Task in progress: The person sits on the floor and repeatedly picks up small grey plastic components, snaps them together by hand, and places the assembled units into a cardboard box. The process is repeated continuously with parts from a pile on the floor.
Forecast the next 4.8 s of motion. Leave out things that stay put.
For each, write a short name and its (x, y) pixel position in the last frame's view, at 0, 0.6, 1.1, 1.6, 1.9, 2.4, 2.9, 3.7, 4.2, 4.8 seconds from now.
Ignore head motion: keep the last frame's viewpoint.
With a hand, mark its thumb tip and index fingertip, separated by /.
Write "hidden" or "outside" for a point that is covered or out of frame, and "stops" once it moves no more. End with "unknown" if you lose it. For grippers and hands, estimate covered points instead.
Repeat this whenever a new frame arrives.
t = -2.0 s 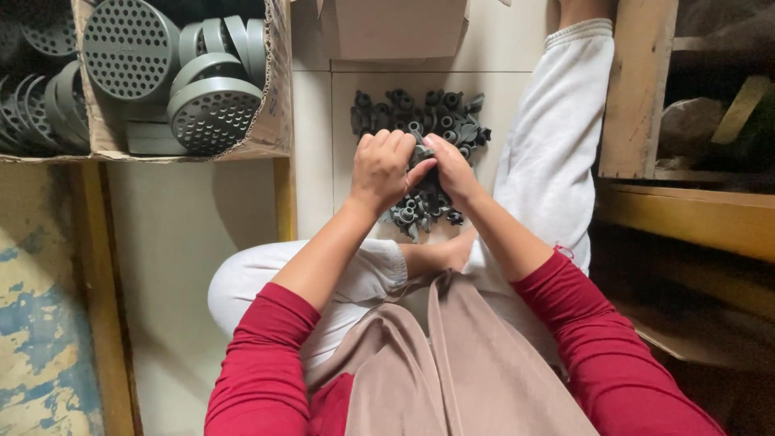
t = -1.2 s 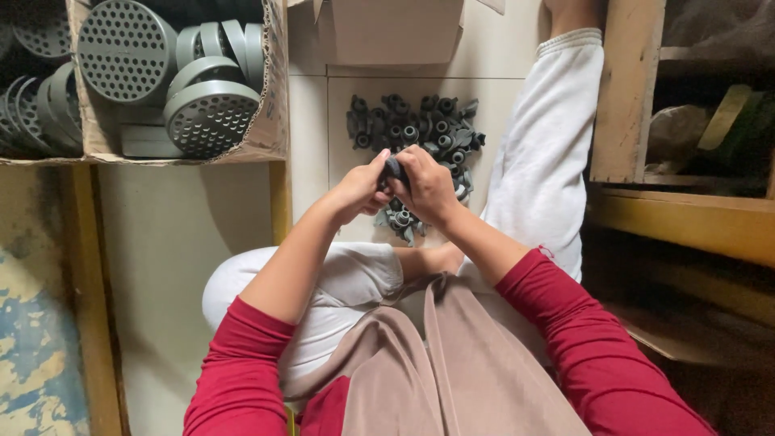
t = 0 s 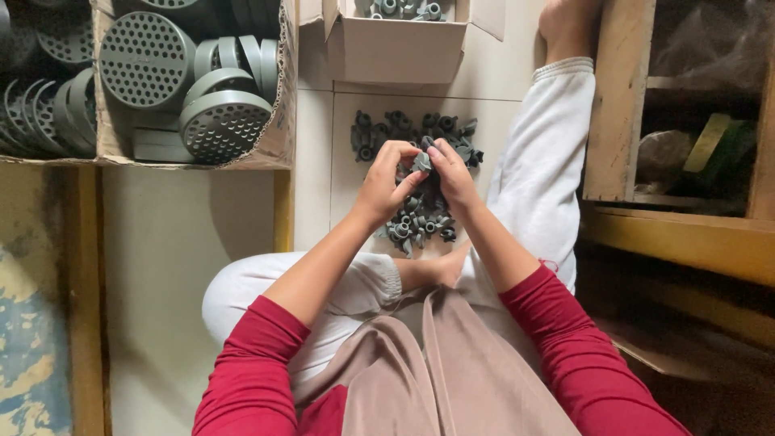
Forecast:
dark grey cloth: (431, 157) (423, 155) (431, 152) (421, 160) (436, 161) (435, 157) (430, 172) (428, 168) (410, 189) (415, 181)
small grey plastic component: (420, 162) (405, 166) (409, 155) (409, 158) (419, 162) (417, 158) (412, 158) (405, 154) (393, 139) (391, 137)
left hand: (424, 172)/(418, 153) (414, 173)/(407, 157) (418, 167)/(411, 146) (408, 170)/(411, 148) (416, 173)/(421, 143) (413, 174)/(419, 160) (407, 162)/(410, 147) (399, 157)/(405, 146) (384, 143)/(391, 133) (386, 144)/(387, 137)
right hand: (431, 147)/(426, 157) (423, 157)/(415, 155) (428, 146)/(429, 150) (413, 161)/(406, 136) (437, 140)/(422, 123) (422, 154)/(416, 141) (427, 147)/(419, 146) (410, 162)/(411, 154) (390, 193)/(390, 184) (415, 166)/(411, 161)

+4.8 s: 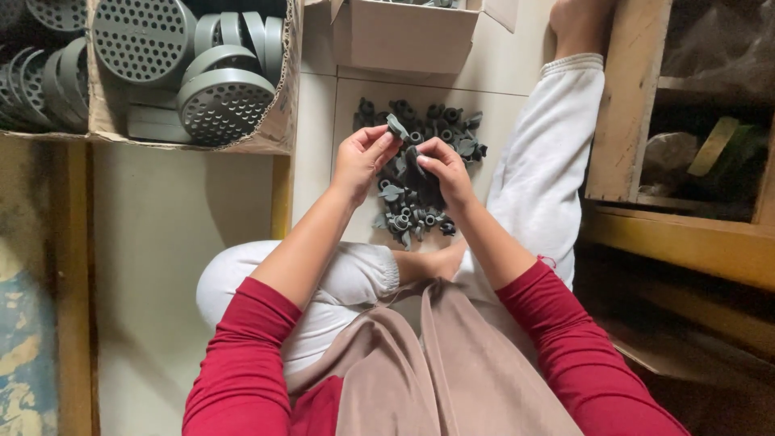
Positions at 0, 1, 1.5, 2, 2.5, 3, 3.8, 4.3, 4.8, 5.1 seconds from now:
dark grey cloth: (419, 173) (428, 164) (455, 155) (452, 156) (424, 170) (434, 169) (428, 170) (432, 158) (437, 164) (440, 154)
left hand: (391, 134)/(392, 127) (396, 148)/(398, 124) (445, 223)/(450, 219) (443, 202)/(440, 205) (416, 155)/(419, 134) (416, 145)/(410, 118) (439, 170)/(422, 153) (425, 146)/(416, 149) (431, 150)/(423, 132) (424, 146)/(413, 129)
right hand: (420, 158)/(415, 152) (430, 143)/(429, 138) (476, 128)/(474, 129) (444, 145)/(454, 131) (419, 156)/(419, 140) (436, 141)/(433, 133) (432, 143)/(425, 152) (430, 144)/(425, 145) (445, 137)/(437, 141) (430, 147)/(429, 133)

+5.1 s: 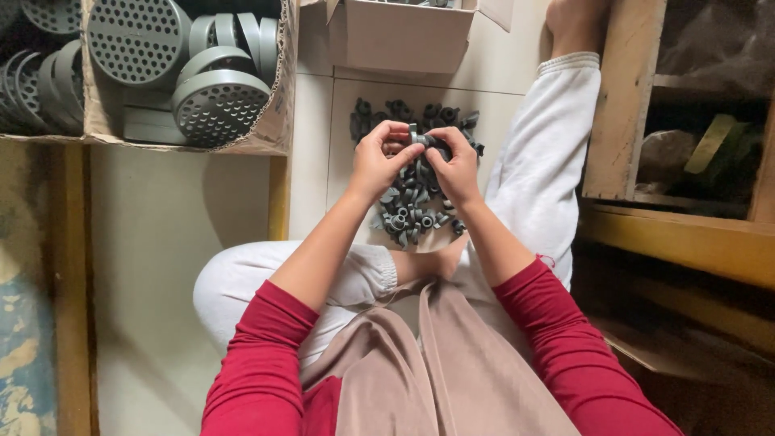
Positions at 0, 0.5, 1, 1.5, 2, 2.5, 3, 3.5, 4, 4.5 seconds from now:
dark grey cloth: (437, 154) (437, 151) (438, 145) (443, 148) (452, 137) (445, 147) (448, 147) (447, 150) (441, 111) (437, 24)
small grey plastic component: (417, 136) (421, 145) (415, 149) (422, 152) (407, 131) (434, 151) (434, 146) (432, 149) (437, 82) hidden
left hand: (421, 146)/(410, 129) (427, 159)/(421, 133) (422, 159)/(414, 140) (428, 165)/(421, 140) (418, 146)/(396, 117) (439, 166)/(434, 143) (429, 149)/(436, 137) (427, 149)/(433, 138) (412, 138)/(402, 145) (384, 203)/(387, 178)
right hand: (428, 147)/(426, 133) (432, 150)/(427, 136) (441, 131)/(430, 120) (445, 124)/(435, 119) (440, 130)/(440, 126) (452, 124)/(436, 112) (451, 130)/(439, 109) (456, 123)/(447, 110) (441, 80)/(441, 74) outside

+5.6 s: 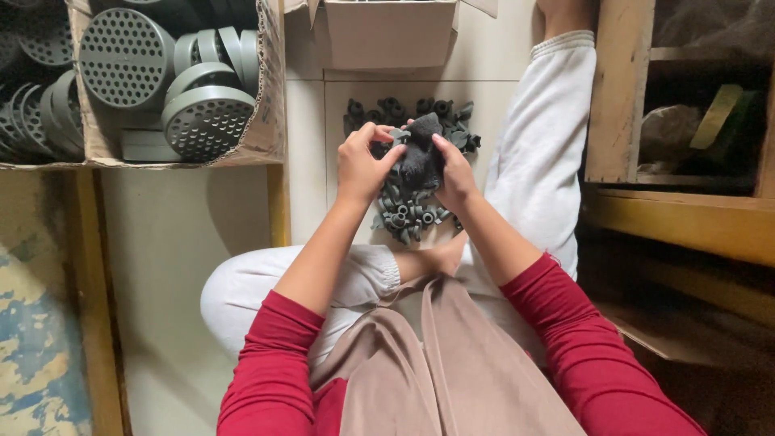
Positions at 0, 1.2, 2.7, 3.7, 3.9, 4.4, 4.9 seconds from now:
dark grey cloth: (421, 153) (415, 155) (440, 143) (434, 142) (447, 147) (441, 145) (440, 160)
small grey plastic component: (397, 136) (402, 150) (411, 135) (414, 157) (422, 151) (419, 151) (416, 140)
left hand: (402, 148)/(389, 141) (400, 143)/(405, 150) (412, 144)/(405, 125) (422, 169)/(414, 136) (430, 165)/(420, 141) (429, 164)/(413, 136) (424, 151)/(415, 130)
right hand: (428, 130)/(416, 126) (410, 155)/(406, 138) (427, 145)/(431, 133) (427, 134)/(426, 124) (452, 121)/(442, 114) (428, 133)/(430, 121) (449, 124)/(444, 122)

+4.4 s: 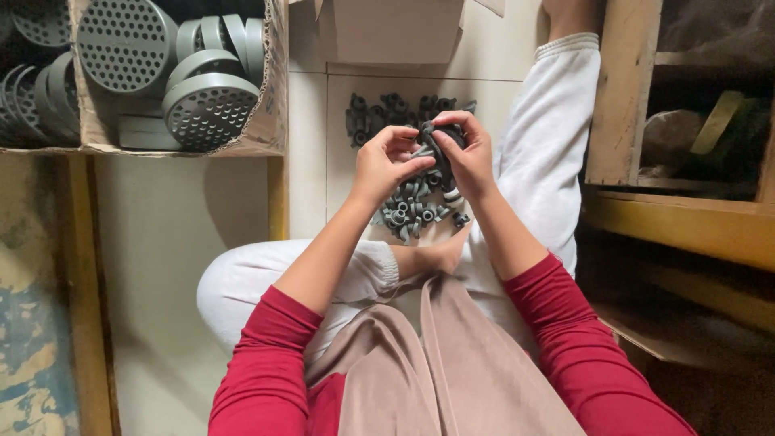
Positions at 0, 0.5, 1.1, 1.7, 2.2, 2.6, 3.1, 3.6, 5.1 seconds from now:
dark grey cloth: (447, 143) (444, 158) (449, 140) (449, 138) (450, 140) (422, 155) (440, 154) (438, 157) (432, 159)
small grey plastic component: (424, 148) (421, 137) (428, 145) (429, 148) (431, 152) (402, 127) (421, 143) (425, 147) (420, 138)
left hand: (433, 161)/(418, 133) (429, 148)/(420, 127) (428, 157)/(431, 130) (429, 157)/(429, 146) (435, 166)/(431, 143) (408, 134)/(394, 122) (424, 153)/(417, 134) (423, 149)/(423, 136) (415, 140)/(412, 128)
right hand: (434, 130)/(437, 118) (454, 122)/(450, 120) (448, 127)/(449, 118) (450, 127)/(452, 117) (445, 123)/(444, 117) (419, 145)/(410, 130) (436, 134)/(440, 134) (442, 127)/(437, 126) (427, 134)/(419, 116)

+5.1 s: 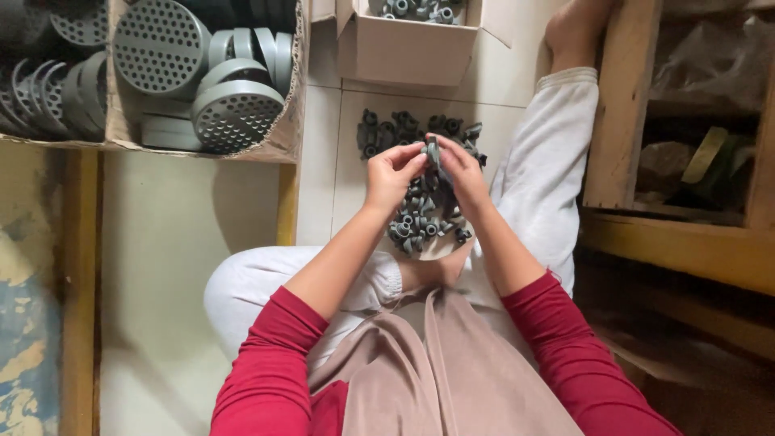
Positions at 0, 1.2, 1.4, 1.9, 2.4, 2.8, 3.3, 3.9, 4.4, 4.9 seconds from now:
dark grey cloth: (442, 173) (447, 106) (454, 164) (458, 163) (430, 177) (430, 179) (430, 169) (428, 179) (432, 183) (434, 183)
small grey plastic component: hidden hidden hidden hidden (432, 156) (427, 158) (431, 160) (421, 161) (421, 165) (426, 174)
left hand: (426, 155)/(423, 143) (412, 201)/(411, 201) (411, 194)/(410, 197) (396, 181)/(401, 179) (418, 156)/(419, 144) (427, 181)/(428, 159) (440, 173)/(430, 160) (427, 165)/(414, 166) (429, 170)/(419, 191) (424, 160)/(429, 187)
right hand: (439, 149)/(432, 133) (446, 98)/(439, 73) (459, 146)/(445, 141) (468, 132)/(446, 142) (453, 141)/(418, 139) (439, 151)/(425, 156) (436, 155)/(424, 153) (431, 156)/(429, 171) stops

